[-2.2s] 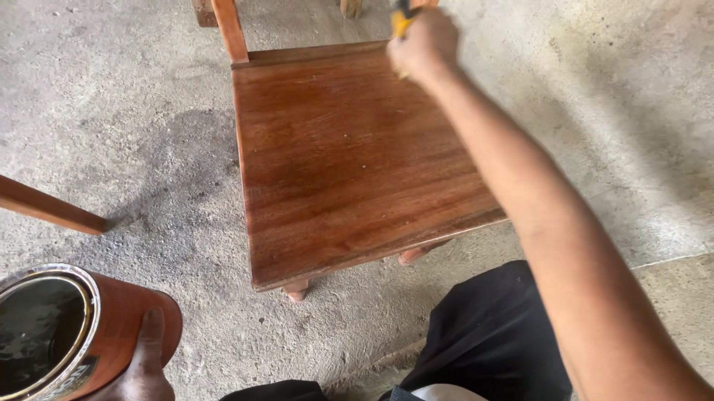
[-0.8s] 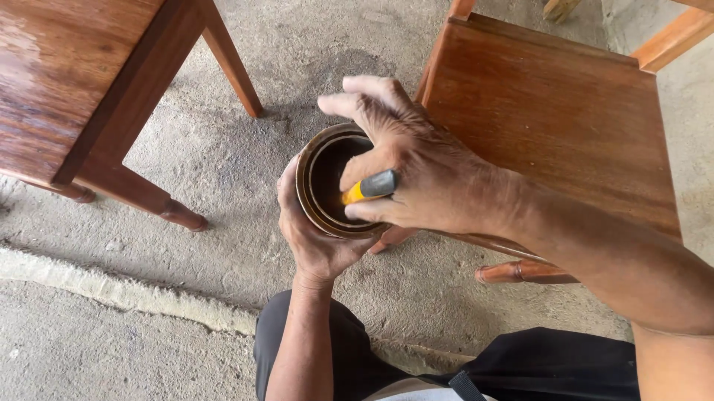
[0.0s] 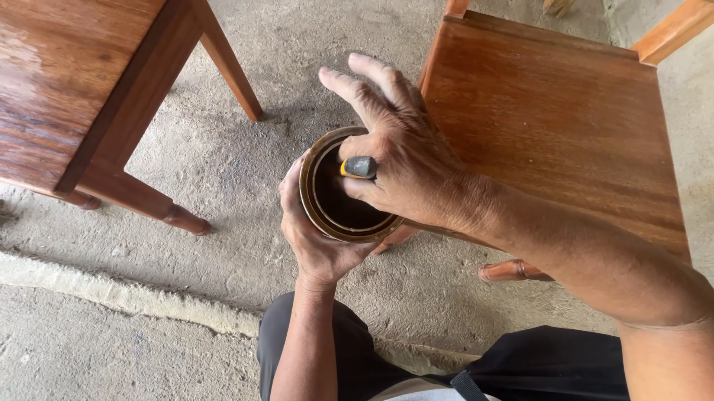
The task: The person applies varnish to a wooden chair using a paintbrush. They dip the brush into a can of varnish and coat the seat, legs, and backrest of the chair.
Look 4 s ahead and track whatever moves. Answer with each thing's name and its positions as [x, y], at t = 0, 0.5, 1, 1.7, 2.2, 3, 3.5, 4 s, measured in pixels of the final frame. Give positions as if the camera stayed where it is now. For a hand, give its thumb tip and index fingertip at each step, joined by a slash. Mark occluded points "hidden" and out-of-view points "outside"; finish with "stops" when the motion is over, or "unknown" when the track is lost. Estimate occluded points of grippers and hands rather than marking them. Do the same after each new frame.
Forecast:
orange varnish can: [344, 189] [344, 186] [352, 183] [341, 185] [337, 182] [362, 179] stops
yellow-handled paintbrush: [351, 169] [354, 162] [387, 150] [353, 197] [355, 172] [403, 119] [431, 108] [436, 136]
left hand: [393, 219]/[300, 160] [392, 217]/[299, 160] [386, 211]/[299, 158] [394, 219]/[302, 161] [382, 213]/[293, 159] [391, 214]/[319, 150] stops
right hand: [337, 189]/[351, 168] [340, 187]/[356, 169] [360, 183]/[376, 153] [345, 215]/[349, 203] [348, 187]/[362, 176] [381, 141]/[404, 134] [402, 129]/[430, 122] [424, 151]/[441, 143]

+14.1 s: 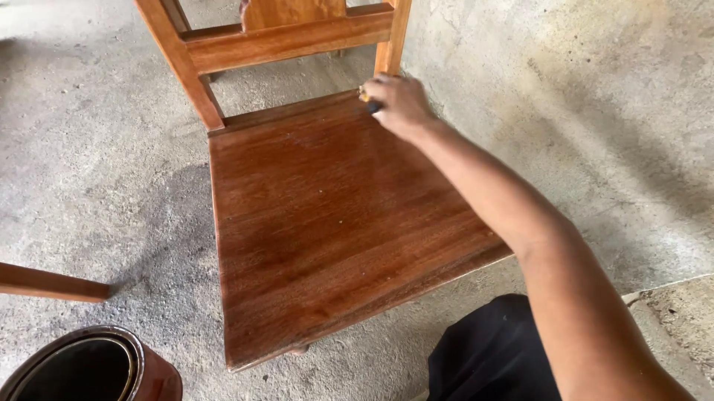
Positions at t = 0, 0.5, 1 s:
yellow-handled paintbrush: [367, 99] [408, 91] [320, 130]
right hand: [380, 99]/[373, 98] [397, 85]/[410, 89] [312, 131]/[315, 126]

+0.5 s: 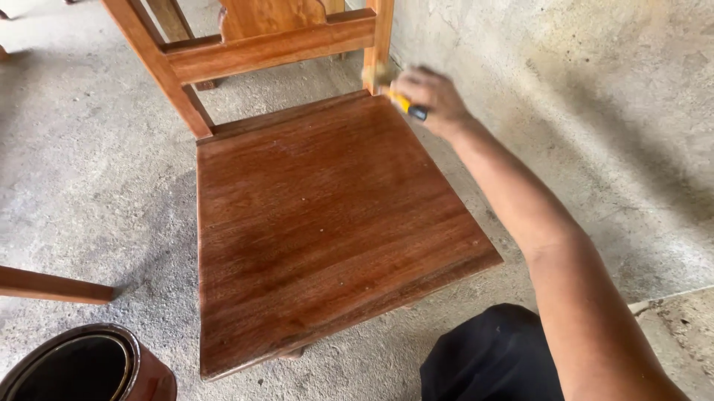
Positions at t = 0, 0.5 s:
yellow-handled paintbrush: [396, 96] [307, 137]
right hand: [385, 90]/[397, 93] [299, 138]/[301, 133]

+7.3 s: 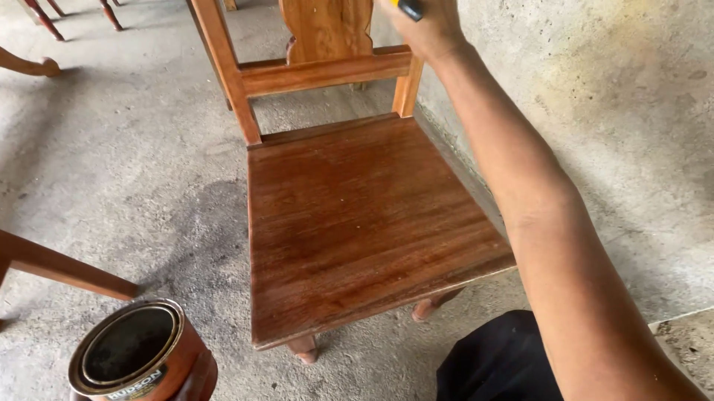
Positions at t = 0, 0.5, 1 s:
yellow-handled paintbrush: hidden [363, 75] [311, 7]

